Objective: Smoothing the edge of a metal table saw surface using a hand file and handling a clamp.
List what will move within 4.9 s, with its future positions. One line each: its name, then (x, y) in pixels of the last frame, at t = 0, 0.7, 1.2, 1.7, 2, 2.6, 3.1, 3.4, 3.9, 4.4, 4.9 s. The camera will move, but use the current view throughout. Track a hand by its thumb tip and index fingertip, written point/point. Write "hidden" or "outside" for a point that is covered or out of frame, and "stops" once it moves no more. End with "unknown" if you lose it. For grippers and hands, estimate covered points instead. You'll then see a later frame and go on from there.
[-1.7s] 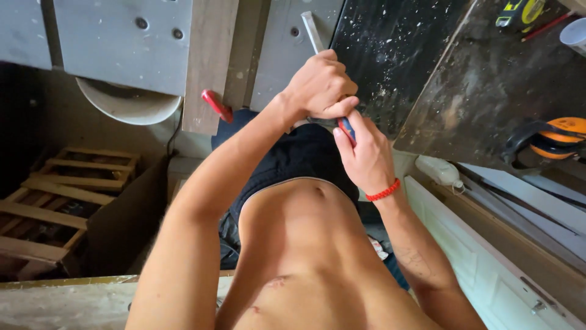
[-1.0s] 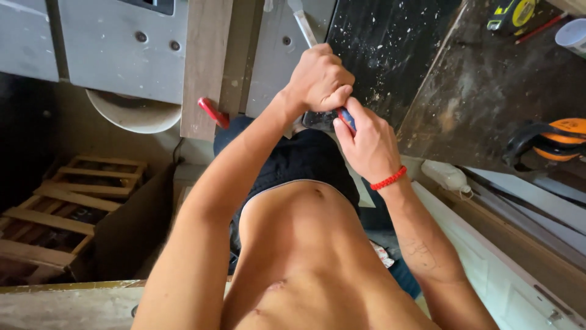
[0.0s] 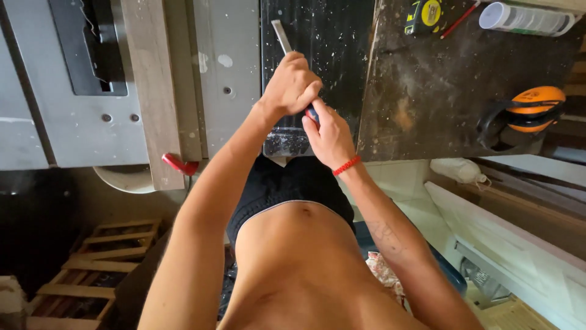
chisel with red and blue handle: (298, 73) (297, 63) (294, 45) (341, 51) outside (285, 26) (294, 78) (314, 66) (310, 60) (313, 54) (306, 62)
red C-clamp: (180, 165) (180, 165) (180, 165) (180, 165) (180, 165) (180, 165) (180, 165) (180, 165) (182, 168) (160, 162) (161, 154)
left hand: (321, 82)/(303, 92) (319, 76)/(303, 87) (321, 58)/(303, 68) (313, 103)/(317, 73) (267, 130)/(264, 109) (270, 142)/(257, 123) (219, 154)/(207, 141) (170, 183)/(113, 176) (170, 182)/(170, 190) (154, 177)/(114, 178) (161, 163)/(139, 167)
right hand: (307, 117)/(308, 100) (306, 110)/(307, 102) (302, 90)/(307, 72) (340, 96)/(346, 65) (331, 38)/(336, 2) (296, 64)/(293, 30) (303, 120)/(312, 80) (320, 109)/(328, 87) (317, 100)/(322, 79) (321, 97)/(327, 74) (272, 42)/(274, 9)

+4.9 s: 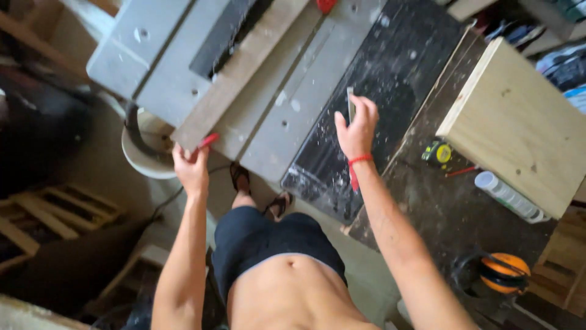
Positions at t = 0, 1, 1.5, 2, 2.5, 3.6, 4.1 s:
red C-clamp: (207, 142) (236, 160) (247, 165) (239, 166) (238, 166) (145, 232) outside
red C-clamp: (325, 5) (325, 5) outside outside (316, 16) (254, 121) outside
left hand: (205, 147)/(187, 141) (231, 174)/(225, 175) (236, 178)/(235, 176) (224, 182)/(227, 174) (229, 179)/(222, 179) (121, 243)/(126, 246) outside

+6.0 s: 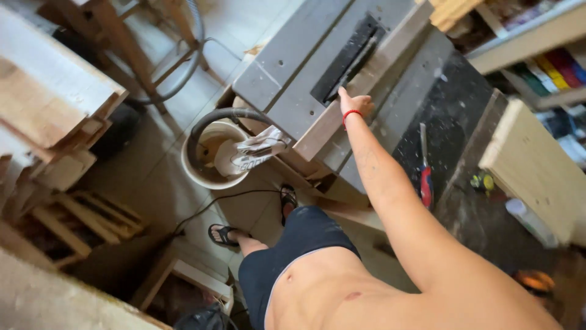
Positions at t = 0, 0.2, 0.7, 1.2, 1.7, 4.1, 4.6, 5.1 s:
chisel with red and blue handle: (425, 165) (425, 165) (425, 165) (425, 165) (425, 165) (425, 165) (420, 155) (338, 126)
long wooden plank: (366, 81) (349, 91) (345, 121) outside outside hidden hidden hidden
left hand: (9, 303)/(22, 283) (70, 328)/(73, 307) (144, 321)/(139, 311) outside outside outside (283, 186)/(280, 180) (269, 118)/(267, 111)
right hand: (340, 91)/(364, 100) (326, 92)/(364, 96) (348, 47)/(345, 40) (169, 234)/(120, 218) outside (419, 172)/(424, 162) (411, 183)/(422, 175) (345, 146)/(345, 124)

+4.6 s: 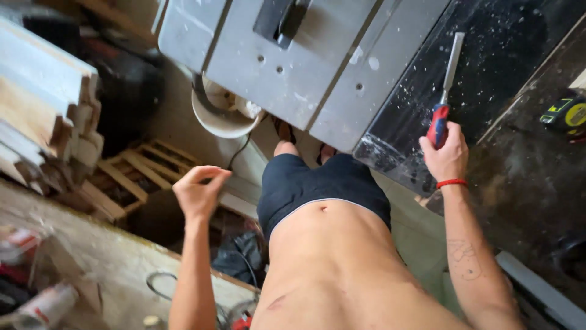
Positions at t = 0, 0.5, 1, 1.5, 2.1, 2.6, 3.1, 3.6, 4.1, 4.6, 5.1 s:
chisel with red and blue handle: (445, 95) (273, 90) (223, 65) (229, 66) (226, 66) (226, 67) (221, 67) (212, 71) (209, 76) (205, 80) (203, 63)
left hand: (228, 172)/(220, 169) (205, 94)/(197, 88) (238, 86)/(246, 61) (244, 94)/(244, 73) (244, 95)/(245, 71) (242, 95)/(243, 73) (236, 98)/(241, 77) (226, 93)/(236, 80) (223, 97)/(232, 86) (215, 99)/(227, 88) (213, 80)/(224, 71)
right hand: (423, 138)/(444, 125) (291, 120)/(286, 90) (257, 107)/(242, 81) (259, 107)/(246, 83) (255, 105)/(242, 81) (255, 107)/(242, 82) (248, 109)/(237, 83) (234, 115)/(225, 88) (229, 120)/(220, 92) (228, 124)/(220, 96) (231, 109)/(219, 78)

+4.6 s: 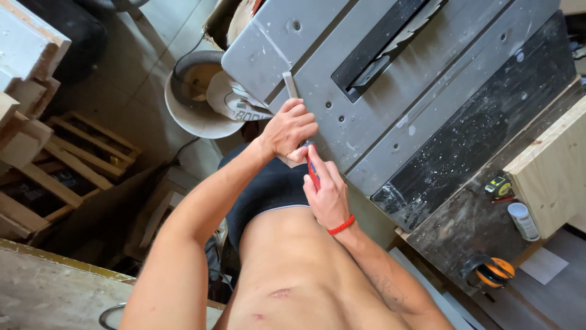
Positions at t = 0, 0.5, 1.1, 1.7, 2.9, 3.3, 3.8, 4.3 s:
chisel with red and blue handle: (302, 132) (308, 117) (308, 112) (306, 109) (314, 112) (351, 171) (370, 177) (370, 168)
left hand: (309, 154)/(306, 135) (317, 138)/(311, 121) (318, 132)/(312, 114) (314, 126)/(306, 111) (326, 126)/(315, 112) (363, 191)/(351, 172) (384, 202)/(370, 177) (382, 190)/(366, 167)
right hand: (306, 176)/(309, 149) (316, 163)/(317, 133) (323, 159)/(319, 128) (325, 153)/(318, 119) (334, 153)/(325, 121) (362, 207)/(360, 183) (378, 212)/(378, 188) (380, 202)/(378, 178)

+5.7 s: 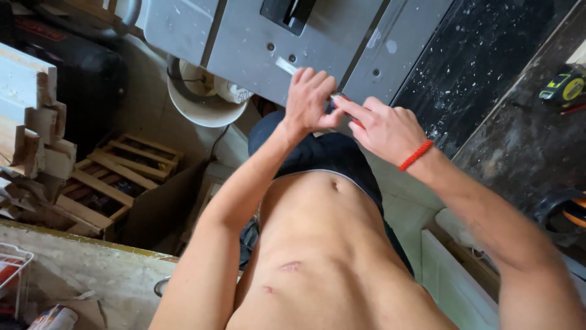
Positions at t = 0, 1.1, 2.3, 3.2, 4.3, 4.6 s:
chisel with red and blue handle: (325, 94) (326, 91) (314, 89) (313, 93) (311, 101) (313, 104)
left hand: (343, 104)/(325, 100) (349, 106)/(329, 94) (335, 105)/(314, 95) (332, 112)/(311, 98) (331, 121)/(312, 106) (329, 127)/(313, 109)
right hand: (354, 123)/(337, 105) (358, 119)/(340, 104) (343, 125)/(329, 97) (339, 129)/(328, 102) (334, 136)/(320, 114) (335, 139)/(320, 116)

